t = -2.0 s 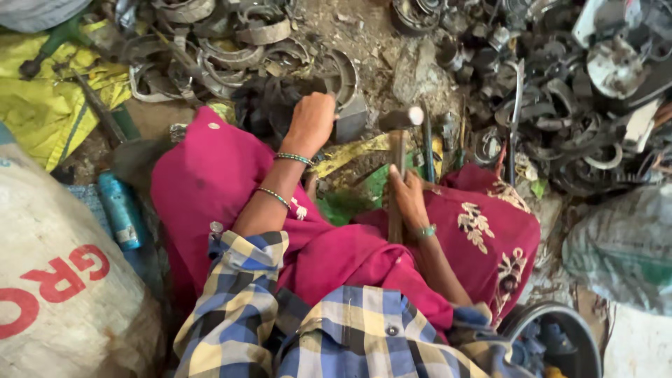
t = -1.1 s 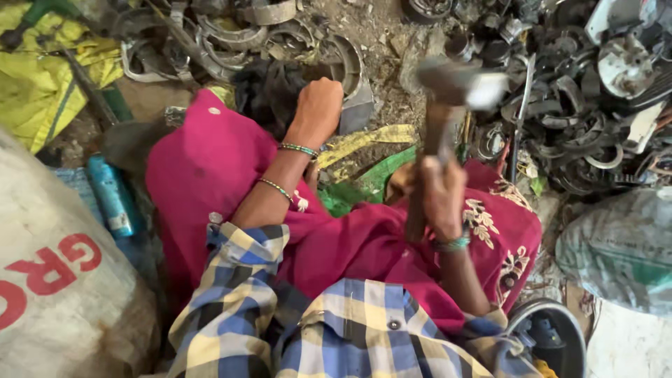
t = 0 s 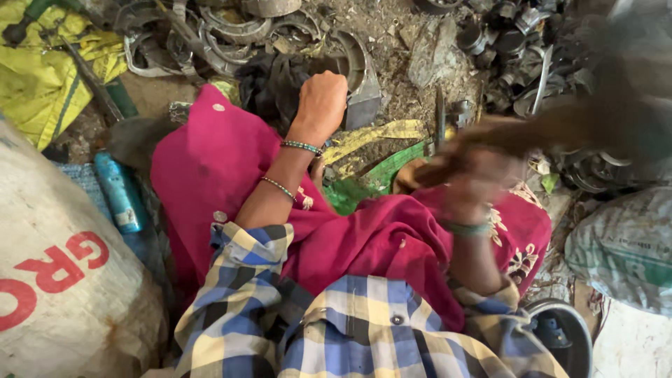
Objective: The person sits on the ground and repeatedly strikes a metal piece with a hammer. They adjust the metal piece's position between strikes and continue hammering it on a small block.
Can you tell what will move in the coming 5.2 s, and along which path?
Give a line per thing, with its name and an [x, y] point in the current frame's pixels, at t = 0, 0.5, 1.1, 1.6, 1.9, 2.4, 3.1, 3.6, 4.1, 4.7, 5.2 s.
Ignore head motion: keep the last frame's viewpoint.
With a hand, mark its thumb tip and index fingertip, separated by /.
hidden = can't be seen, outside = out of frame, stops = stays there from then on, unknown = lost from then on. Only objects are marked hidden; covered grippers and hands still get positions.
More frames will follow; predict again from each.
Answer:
wooden-handled hammer: [562, 124] [528, 104] [431, 132] [425, 119] [449, 122] [401, 133] [438, 132] [570, 123] [412, 144] [418, 156] [441, 161]
curved metal brake shoe: [355, 58] [352, 52] [354, 61] [355, 62] [359, 61] [358, 60] [356, 56] [355, 64] [349, 57] [331, 58] [348, 92]
left hand: [338, 94]/[336, 96] [337, 93]/[336, 94] [340, 98]/[338, 98] [341, 96]/[339, 98] [347, 103]/[342, 102] [346, 98]/[346, 102] [348, 99]/[341, 93] [347, 107]/[341, 102] [329, 88]/[329, 86] [331, 69]/[326, 60] [303, 51]/[305, 79]
right hand: [470, 134]/[460, 127] [498, 137]/[484, 133] [419, 151]/[414, 159] [410, 139]/[414, 131] [439, 143]/[429, 153] [408, 145]/[406, 147] [423, 139]/[434, 127] [503, 150]/[485, 140] [405, 158]/[402, 171] [403, 152]/[399, 158] [403, 156]/[412, 145]

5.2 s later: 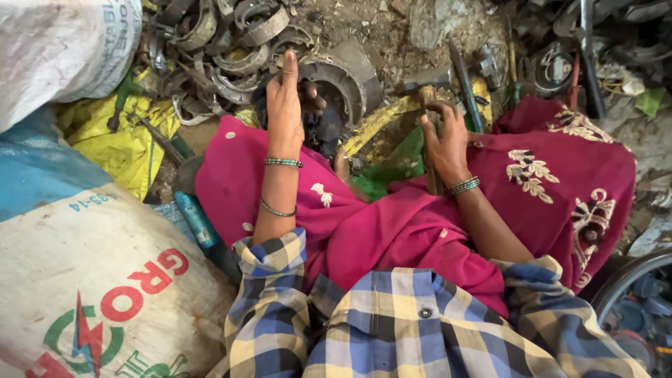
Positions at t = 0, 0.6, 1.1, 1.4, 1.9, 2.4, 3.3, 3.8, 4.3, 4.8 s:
wooden-handled hammer: [427, 116] [458, 64] [458, 64] [458, 64] [458, 64] [458, 64] [430, 111] [419, 110] [422, 22] outside
curved metal brake shoe: [342, 76] [368, 94] [366, 104] [369, 121] [386, 126] [380, 111] [362, 64] [366, 67] [374, 69] [379, 67]
left hand: [287, 54]/[303, 78] [319, 68]/[334, 93] [330, 75]/[341, 77] [345, 82]/[350, 84] [371, 107]/[369, 83] [361, 109]/[354, 116] [362, 111]/[335, 95] [336, 92]/[337, 97] [348, 95]/[350, 101] [353, 92]/[356, 98]
right hand: [425, 119]/[432, 105] [396, 140]/[390, 126] [394, 136]/[403, 110] [398, 132]/[405, 106] [415, 124]/[417, 110] [417, 112]/[425, 92] [441, 99]/[424, 112] [426, 114]/[430, 118] [447, 67]/[467, 37] [526, 25]/[524, 5]

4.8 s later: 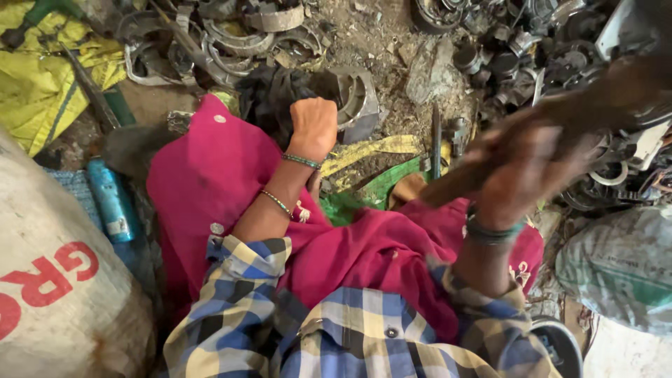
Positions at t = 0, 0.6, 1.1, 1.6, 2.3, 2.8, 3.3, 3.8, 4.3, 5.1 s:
wooden-handled hammer: [583, 107] [532, 96] [411, 130] [497, 106] [487, 111] [624, 114] [454, 124] [390, 141] [577, 150] [402, 152]
curved metal brake shoe: [357, 100] [357, 98] [357, 97] [356, 97] [357, 97] [355, 92] [354, 87] [351, 86] [355, 90] [356, 91]
right hand: [530, 129]/[528, 112] [487, 127]/[494, 115] [399, 141]/[407, 139] [443, 118]/[458, 112] [452, 118]/[455, 111] [552, 121]/[588, 113] [436, 143]/[438, 142] [389, 145]/[389, 148] [506, 155]/[502, 137] [396, 162]/[393, 168]

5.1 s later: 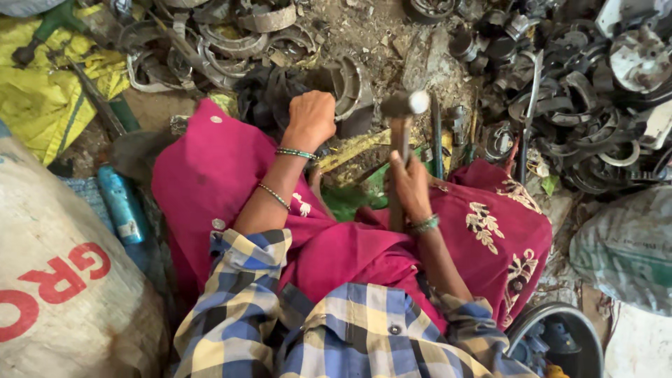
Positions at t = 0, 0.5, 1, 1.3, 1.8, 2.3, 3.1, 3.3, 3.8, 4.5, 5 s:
wooden-handled hammer: [400, 142] [420, 114] [543, 93] [399, 125] [488, 95] [490, 109] [580, 129] [389, 134] [596, 146] [602, 148] [445, 127]
left hand: [324, 118]/[323, 114] [324, 106]/[324, 111] [328, 108]/[328, 111] [327, 103]/[327, 108] [327, 108]/[326, 113] [327, 108]/[327, 112] [332, 103]/[331, 108] [330, 104]/[332, 107] [333, 107]/[334, 111] [332, 108]/[333, 111] [334, 102]/[334, 106]
right hand: [396, 153]/[394, 160] [404, 128]/[408, 128] [483, 121]/[475, 111] [392, 136]/[395, 142] [443, 118]/[433, 121] [463, 136]/[455, 130] [514, 150]/[502, 132] [391, 145]/[397, 140] [542, 159]/[532, 131] [542, 152]/[541, 130] [444, 144]/[436, 148]

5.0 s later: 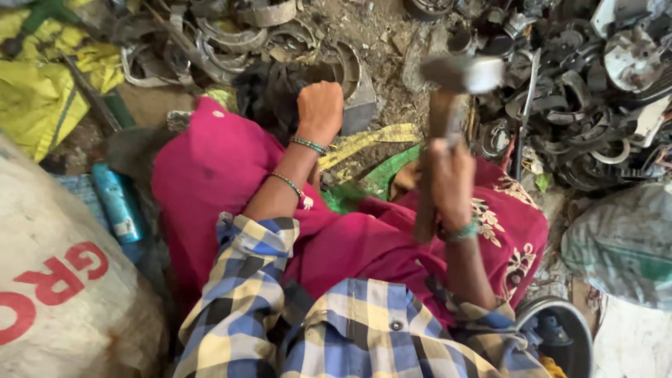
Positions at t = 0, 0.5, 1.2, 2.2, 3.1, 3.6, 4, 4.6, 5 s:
wooden-handled hammer: [444, 124] [384, 131] [404, 126] [403, 145] [397, 137] [404, 118] [408, 124] stops
curved metal brake shoe: [351, 69] [349, 67] [347, 69] [323, 70] [318, 59] [317, 58] [307, 59] [321, 70] [325, 75]
long curved blade with dark handle: [528, 101] [528, 101] [528, 101] [528, 101] [528, 101] [528, 101] [528, 101] [513, 118] [513, 117]
left hand: [331, 98]/[331, 102] [328, 99]/[330, 103] [327, 97]/[327, 102] [317, 99]/[307, 74] [320, 87]/[307, 64] [311, 90]/[300, 64] [301, 90]/[285, 52] [299, 96]/[294, 70] [321, 95]/[309, 74]
right hand: [442, 141]/[434, 144] [393, 145]/[394, 142] [400, 137]/[393, 133] [388, 132]/[383, 145] [377, 137]/[382, 134] [379, 129]/[399, 115] [437, 123]/[442, 117] [487, 132]/[508, 143] [483, 136]/[503, 141]

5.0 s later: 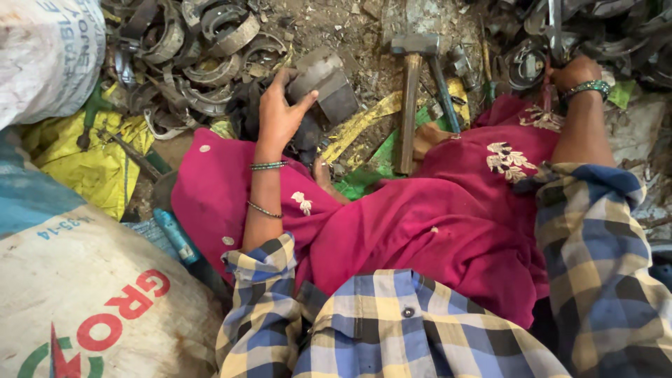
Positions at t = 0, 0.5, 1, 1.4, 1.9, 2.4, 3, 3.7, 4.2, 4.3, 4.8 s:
curved metal brake shoe: [313, 73] [307, 67] [318, 66] [323, 71] [325, 70] [326, 69] [328, 66] [332, 67] stops
long curved blade with dark handle: [555, 29] [553, 15] [437, 55] [458, 48] [509, 49] [419, 42] [470, 34] [574, 131] [577, 48] [571, 80] [380, 66]
left hand: [315, 94]/[299, 78] [282, 58]/[297, 78] [293, 58]/[296, 87] [304, 66]/[304, 88] [306, 64]/[305, 88] [305, 65]/[305, 90] [305, 59]/[304, 88] [309, 56]/[307, 88] [312, 58]/[308, 90] [311, 58]/[307, 91] [350, 96]/[323, 102]
right hand: [530, 65]/[563, 61] [551, 45]/[569, 56] [431, 121]/[440, 93] [398, 143]/[413, 114] [423, 132]/[430, 109] [412, 119]/[415, 105] [430, 122]/[430, 111] [459, 113]/[449, 104] [489, 85]/[478, 72] [456, 93]/[448, 84] [392, 132]/[399, 129]

